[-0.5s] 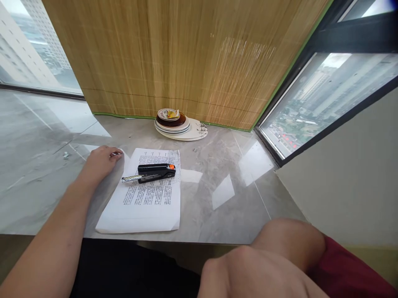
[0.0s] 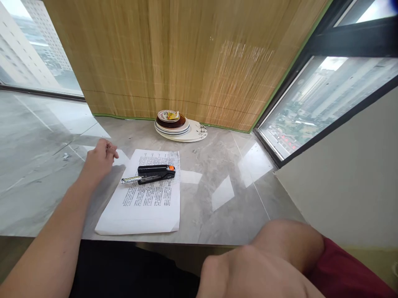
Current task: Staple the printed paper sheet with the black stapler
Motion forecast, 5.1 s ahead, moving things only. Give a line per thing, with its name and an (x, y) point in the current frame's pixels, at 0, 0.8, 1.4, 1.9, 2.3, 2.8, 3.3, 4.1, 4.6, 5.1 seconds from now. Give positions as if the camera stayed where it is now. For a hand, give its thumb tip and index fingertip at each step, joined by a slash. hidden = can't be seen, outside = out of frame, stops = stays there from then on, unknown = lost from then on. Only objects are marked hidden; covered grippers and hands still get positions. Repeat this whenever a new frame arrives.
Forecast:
black stapler: (155, 173) (155, 173) (154, 173) (155, 174) (155, 173) (162, 170) (163, 170) (153, 176) (148, 179) (158, 191)
left hand: (115, 149)/(115, 150) (128, 159)/(132, 148) (140, 180)/(144, 174) (141, 181)/(146, 177) (139, 183)/(144, 178) (132, 181)/(139, 177) (132, 180)/(142, 178) (139, 176)/(137, 176) (130, 164)/(125, 165) (130, 164)/(130, 168)

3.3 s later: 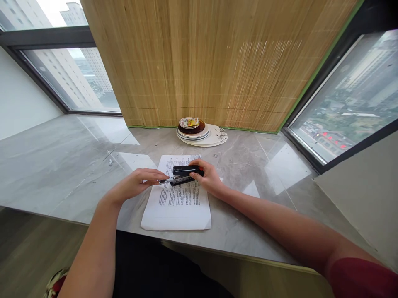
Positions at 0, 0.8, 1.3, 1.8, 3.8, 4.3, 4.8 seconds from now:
black stapler: (187, 174) (178, 180) (174, 182) (184, 193) stops
left hand: (161, 182)/(169, 181) (166, 180)/(165, 179) (158, 168)/(155, 169) (158, 169)/(158, 172) (156, 165)/(156, 170) (164, 168)/(166, 172) (169, 184)/(172, 183)
right hand: (191, 174)/(189, 167) (185, 180)/(184, 173) (179, 184)/(179, 178) (189, 198)/(190, 190) unknown

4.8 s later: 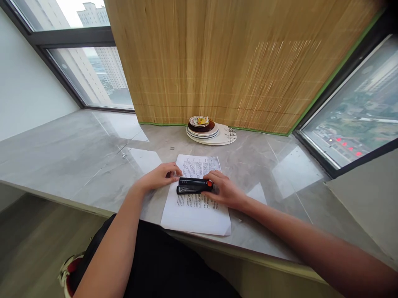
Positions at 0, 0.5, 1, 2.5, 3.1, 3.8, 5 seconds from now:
black stapler: (195, 185) (198, 181) (197, 181) (198, 179) (197, 182) (207, 179) (198, 192)
left hand: (179, 178)/(182, 178) (179, 191)/(185, 179) (180, 191)/(184, 179) (184, 176)/(185, 175) (184, 173)/(185, 173) (196, 182)/(188, 176) (202, 152)/(203, 155)
right hand: (203, 194)/(203, 184) (210, 180)/(210, 175) (215, 176)/(226, 188) (210, 186)/(201, 181) (210, 193)/(198, 191) (212, 182)/(213, 176) (200, 196)/(198, 188)

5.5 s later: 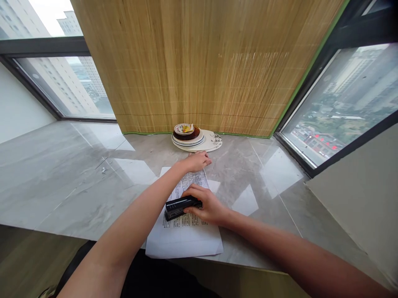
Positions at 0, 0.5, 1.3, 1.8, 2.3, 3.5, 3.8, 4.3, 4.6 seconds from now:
black stapler: (183, 207) (183, 205) (230, 182) (229, 188) (219, 195) (219, 189) (219, 189) (216, 191) (211, 190)
printed paper sheet: (185, 219) (185, 219) (174, 207) (172, 203) (169, 204) (167, 205) stops
left hand: (210, 162)/(210, 165) (164, 161)/(166, 161) (193, 199)/(194, 178) (198, 204)/(200, 181) (199, 203)/(201, 182) (203, 209)/(204, 186) stops
right hand: (185, 210)/(182, 201) (187, 209)/(183, 200) (232, 185)/(230, 178) (231, 191)/(219, 183) (223, 199)/(210, 191) (222, 190)/(210, 184) (222, 191)/(211, 186) (216, 195)/(205, 189) (212, 191)/(198, 182)

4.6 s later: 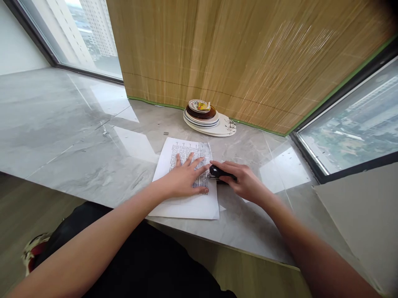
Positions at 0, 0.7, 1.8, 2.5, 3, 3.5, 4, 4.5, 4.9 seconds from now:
black stapler: (222, 174) (213, 173) (207, 165) (184, 173) (187, 173) (186, 175) (184, 175) (182, 177) (188, 167)
printed paper sheet: (186, 180) hidden (179, 190) stops
right hand: (223, 176)/(210, 163) (219, 177)/(204, 166) (207, 168)/(206, 155) (182, 178)/(176, 162) (204, 174)/(211, 171) (203, 175)/(198, 175) (202, 177)/(195, 177) (185, 181)/(180, 173) (197, 177)/(183, 173)

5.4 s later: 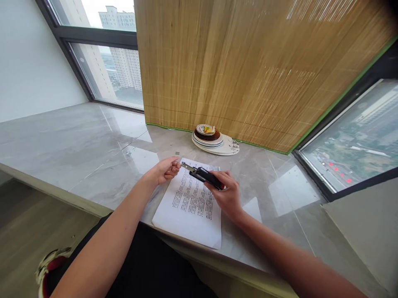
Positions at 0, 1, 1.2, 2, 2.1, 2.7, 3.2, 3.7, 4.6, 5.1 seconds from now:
black stapler: (206, 177) (209, 175) (204, 181) (204, 181) (204, 181) (204, 181) (204, 181) (204, 183) (215, 176) (216, 176)
small strip of staples: hidden hidden (173, 160) (208, 163) (212, 163) (232, 165) stops
left hand: (180, 159)/(177, 167) (183, 159)/(182, 164) (177, 158)/(180, 157) (203, 184)/(214, 179) (206, 186)/(216, 182) (175, 158)/(178, 153) (173, 160)/(177, 159) (179, 156)/(180, 159) (198, 175)/(198, 173) (198, 175)/(198, 173)
right hand: (207, 182)/(206, 174) (212, 180)/(206, 173) (204, 185)/(204, 176) (205, 190)/(200, 185) (206, 190)/(201, 187) (233, 164)/(234, 165) (231, 167)/(230, 166) (201, 188)/(199, 175) (210, 179)/(207, 171) (210, 179)/(208, 170)

